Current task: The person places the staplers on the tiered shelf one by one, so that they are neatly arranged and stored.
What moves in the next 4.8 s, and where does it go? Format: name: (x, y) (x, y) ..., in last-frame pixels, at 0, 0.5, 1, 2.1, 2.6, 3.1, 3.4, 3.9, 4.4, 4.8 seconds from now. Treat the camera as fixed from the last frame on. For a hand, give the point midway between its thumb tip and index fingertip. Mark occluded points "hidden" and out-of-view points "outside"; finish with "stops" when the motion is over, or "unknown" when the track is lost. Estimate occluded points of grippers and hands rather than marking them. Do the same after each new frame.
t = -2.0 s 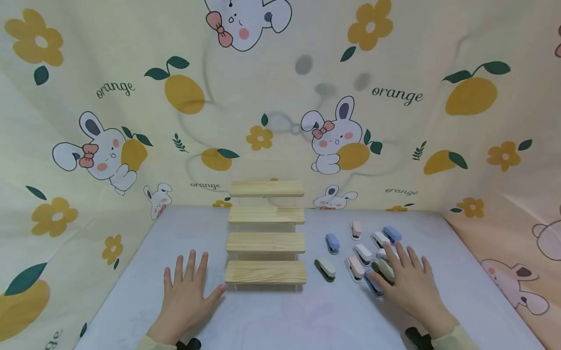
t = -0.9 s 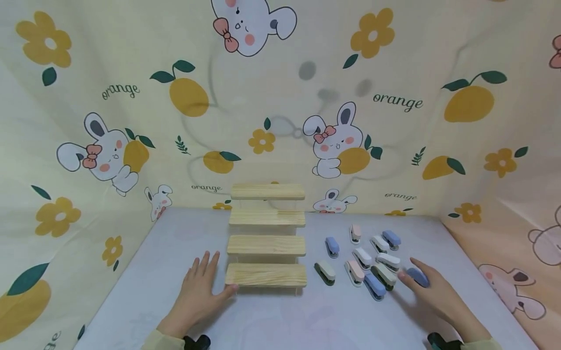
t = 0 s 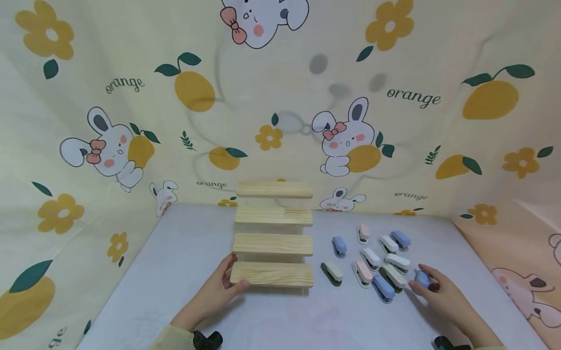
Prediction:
blue mini stapler: (422, 279) (423, 280) (416, 259) (299, 186) (258, 181) stops
right hand: (419, 273) (424, 274) (417, 254) (302, 185) (261, 179) (256, 179) (269, 186) (323, 230) (333, 256) (332, 263)

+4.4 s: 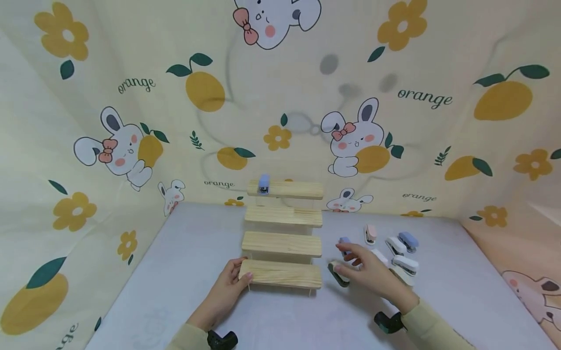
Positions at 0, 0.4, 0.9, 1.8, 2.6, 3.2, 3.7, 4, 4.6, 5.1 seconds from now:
green mini stapler: (338, 273) (338, 273) (339, 272) (337, 272) (348, 238) (315, 192) (293, 179) (290, 183) stops
right hand: (342, 257) (340, 263) (341, 271) (339, 271) (349, 236) (318, 191) (295, 179) (292, 182) (294, 184) (293, 188)

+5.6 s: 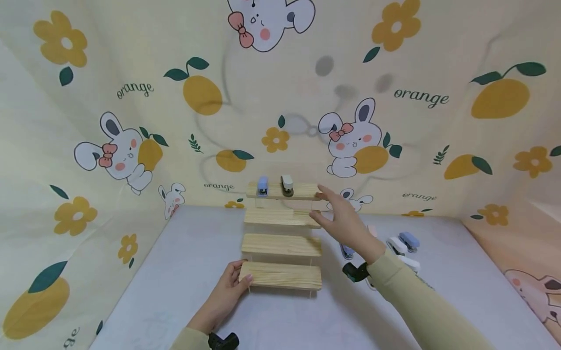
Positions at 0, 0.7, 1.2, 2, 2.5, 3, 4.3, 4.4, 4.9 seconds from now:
pink mini stapler: (371, 276) (371, 276) (371, 273) (368, 275) (356, 237) (321, 187) (312, 183) stops
right hand: (319, 200) (367, 257) (370, 269) (369, 272) (357, 234) (323, 187) (311, 183) (311, 182) (302, 182)

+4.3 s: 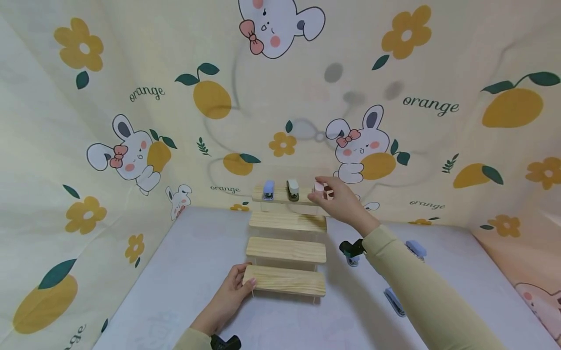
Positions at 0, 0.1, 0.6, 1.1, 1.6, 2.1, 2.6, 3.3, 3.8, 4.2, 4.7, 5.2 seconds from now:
blue mini stapler: (395, 301) (395, 301) (395, 301) (395, 301) (395, 301) (395, 301) (395, 301) (396, 299) (392, 300) (389, 301) (374, 280) (314, 236)
right hand: (317, 188) (317, 187) (308, 187) (301, 194) (330, 200) (372, 243) (392, 279) (393, 293) (392, 296) (389, 299) (378, 280) (321, 238)

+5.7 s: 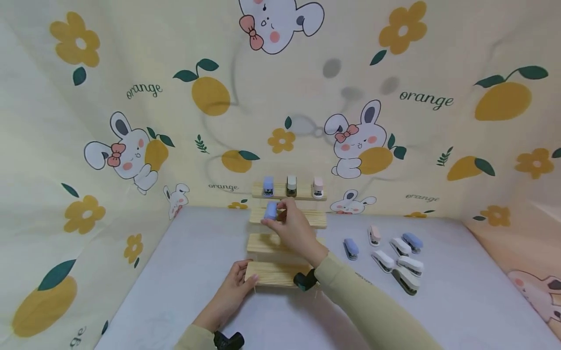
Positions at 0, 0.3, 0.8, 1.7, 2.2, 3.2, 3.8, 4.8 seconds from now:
right hand: (276, 214) (271, 213) (271, 216) (316, 228) (345, 236) (351, 243) (353, 242) (348, 241)

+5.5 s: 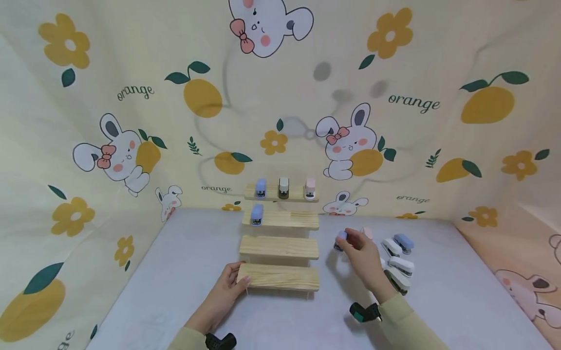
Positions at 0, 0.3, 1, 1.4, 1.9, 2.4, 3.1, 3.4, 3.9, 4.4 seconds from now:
blue mini stapler: (340, 240) (323, 228) (284, 215) stops
right hand: (346, 234) (328, 224) (290, 221) (291, 228) (292, 226) (295, 229) (366, 250) (386, 262) (393, 271) (392, 277)

